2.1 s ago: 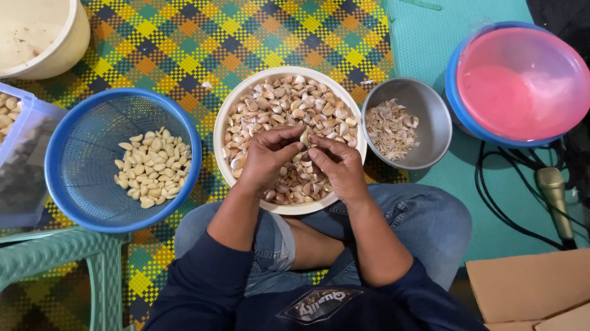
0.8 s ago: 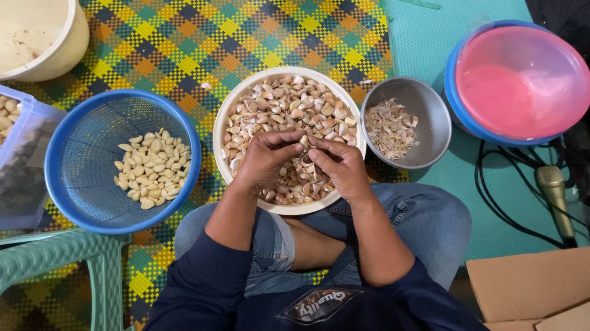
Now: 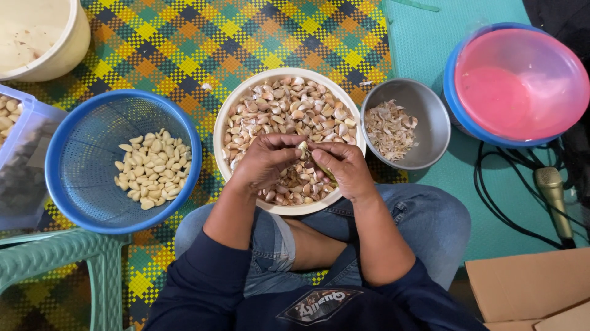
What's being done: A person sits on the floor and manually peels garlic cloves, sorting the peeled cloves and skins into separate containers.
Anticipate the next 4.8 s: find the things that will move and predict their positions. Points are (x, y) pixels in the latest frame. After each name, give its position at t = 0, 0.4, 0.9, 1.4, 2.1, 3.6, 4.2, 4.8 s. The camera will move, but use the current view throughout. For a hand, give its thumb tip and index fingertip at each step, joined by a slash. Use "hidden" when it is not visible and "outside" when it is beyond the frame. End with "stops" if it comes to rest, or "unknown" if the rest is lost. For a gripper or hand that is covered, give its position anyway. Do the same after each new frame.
small knife with yellow-green handle: (323, 167) (325, 168) (333, 154) (327, 160) (328, 159) (349, 150) (355, 149) (355, 148)
garlic clove: (302, 147) (303, 148) (296, 137) (295, 133) (297, 132) hidden hidden hidden
left hand: (304, 153)/(303, 138) (302, 153)/(303, 138) (292, 142)/(296, 128) (290, 135)/(291, 126) (294, 134)/(293, 125) (225, 123)/(219, 111) (303, 145)/(302, 142) (328, 143)/(326, 132)
right hand: (316, 154)/(312, 146) (319, 149)/(313, 143) (319, 148)/(316, 139) (307, 151)/(307, 140) (310, 149)/(307, 138) (350, 128)/(352, 117) (360, 127)/(361, 116) (359, 127)/(359, 114)

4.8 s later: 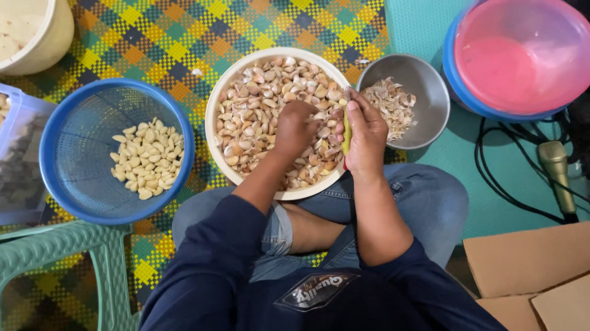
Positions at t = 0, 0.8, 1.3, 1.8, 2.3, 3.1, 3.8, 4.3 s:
small knife with yellow-green handle: (347, 127) (323, 134) (320, 135) (319, 136) (314, 153) (319, 142) (336, 134) (322, 134)
garlic clove: (319, 117) (295, 115) (293, 117) (293, 121) (289, 132) (304, 116) (278, 105) (297, 114)
left hand: (322, 124)/(319, 112) (301, 123)/(295, 106) (300, 127)/(294, 109) (298, 128)/(294, 113) (286, 141)/(288, 122) (309, 120)/(299, 105) (277, 109)/(275, 97) (300, 123)/(293, 107)
right hand: (350, 104)/(350, 91) (303, 127)/(302, 109) (301, 128)/(299, 112) (302, 127)/(300, 117) (306, 133)/(299, 128) (320, 119)/(317, 121) (338, 107)/(334, 106) (303, 126)/(304, 111)

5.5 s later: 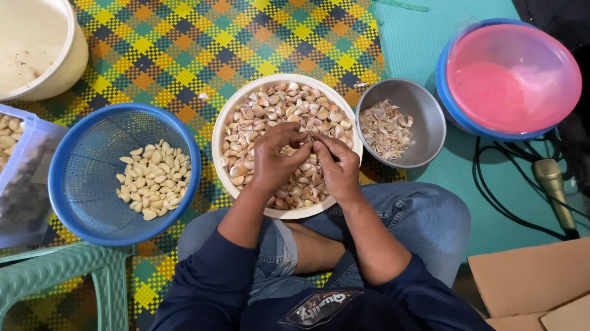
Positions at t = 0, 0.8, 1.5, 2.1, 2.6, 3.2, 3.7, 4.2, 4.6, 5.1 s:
small knife with yellow-green handle: (330, 154) (354, 123) (330, 151) (329, 153) (330, 153) (329, 153) (330, 153) (330, 152) (325, 154) (323, 154)
left hand: (311, 143)/(305, 135) (306, 148)/(303, 138) (302, 137)/(300, 123) (297, 139)/(292, 127) (299, 138)/(294, 132) (298, 141)/(298, 133) (299, 140)/(301, 128) (308, 148)/(305, 129) (305, 148)/(302, 131) (306, 152)/(303, 135)
right hand: (315, 141)/(314, 132) (354, 124)/(354, 114) (319, 143)/(318, 132) (313, 148)/(314, 135) (313, 145)/(313, 138) (315, 145)/(315, 139) (330, 136)/(330, 128) (313, 143)/(314, 134) (308, 149)/(309, 136) (307, 152)/(307, 139)

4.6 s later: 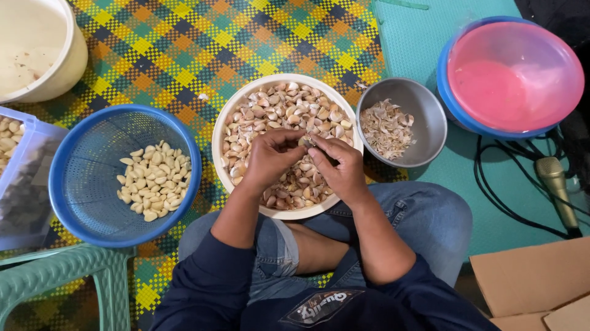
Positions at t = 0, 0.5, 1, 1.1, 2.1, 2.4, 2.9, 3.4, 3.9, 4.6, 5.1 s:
small knife with yellow-green handle: (325, 154) (323, 155) (322, 157) (322, 157) (327, 157) (328, 162) (335, 164) (330, 154) (324, 155) (326, 156) (327, 166)
right hand: (308, 150)/(309, 137) (307, 153)/(307, 140) (307, 157)/(306, 142) (307, 157)/(306, 142) (310, 149)/(309, 142) (320, 146)/(319, 140) (331, 135)/(330, 131) (313, 149)/(316, 137) (306, 152)/(307, 139) (309, 147)/(308, 139) (321, 145)/(320, 139)

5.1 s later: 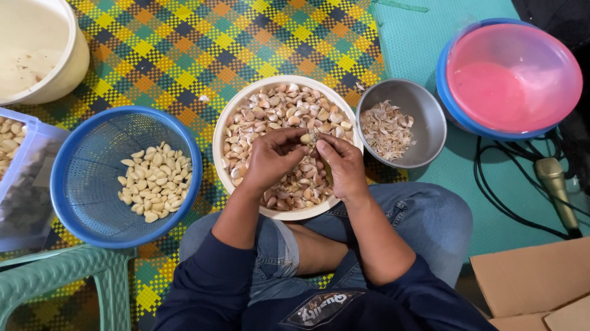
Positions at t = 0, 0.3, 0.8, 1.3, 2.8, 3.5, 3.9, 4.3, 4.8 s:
small knife with yellow-green handle: (327, 165) (329, 168) (339, 161) (426, 98) (417, 105) (419, 108) (416, 108) (413, 106) (352, 144)
papery piece of garlic skin: hidden (315, 135) (321, 129) (407, 90) hidden hidden hidden hidden hidden
left hand: (308, 151)/(305, 133) (307, 145)/(303, 129) (298, 134)/(299, 120) (297, 134)/(299, 120) (296, 131)/(300, 115) (300, 133)/(303, 119) (306, 140)/(304, 125) (307, 139)/(303, 124) (301, 136)/(298, 117)
right hand: (321, 145)/(320, 138) (322, 144)/(320, 137) (333, 136)/(333, 127) (424, 97)/(421, 88) (407, 105)/(413, 106) (404, 110)/(417, 96) (408, 108)/(411, 109) (398, 100)/(408, 99) (339, 138)/(334, 126)

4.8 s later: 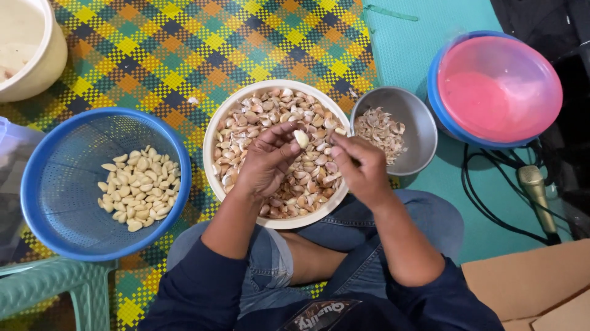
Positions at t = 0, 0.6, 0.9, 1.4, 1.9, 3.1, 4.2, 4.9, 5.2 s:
small knife with yellow-green handle: (348, 154) (329, 161) (328, 160) (328, 159) (331, 155) (328, 160) stops
left hand: (297, 145)/(293, 126) (308, 154)/(301, 135) (308, 154)/(302, 137) (309, 155)/(303, 137) (305, 155)/(300, 135) (302, 148)/(301, 139) (305, 149)/(301, 139) (305, 150)/(301, 141) (309, 152)/(303, 142)
right hand: (336, 148)/(331, 136) (316, 159)/(315, 140) (318, 156)/(313, 140) (319, 154)/(313, 143) (321, 152)/(316, 142) (316, 159)/(313, 138) stops

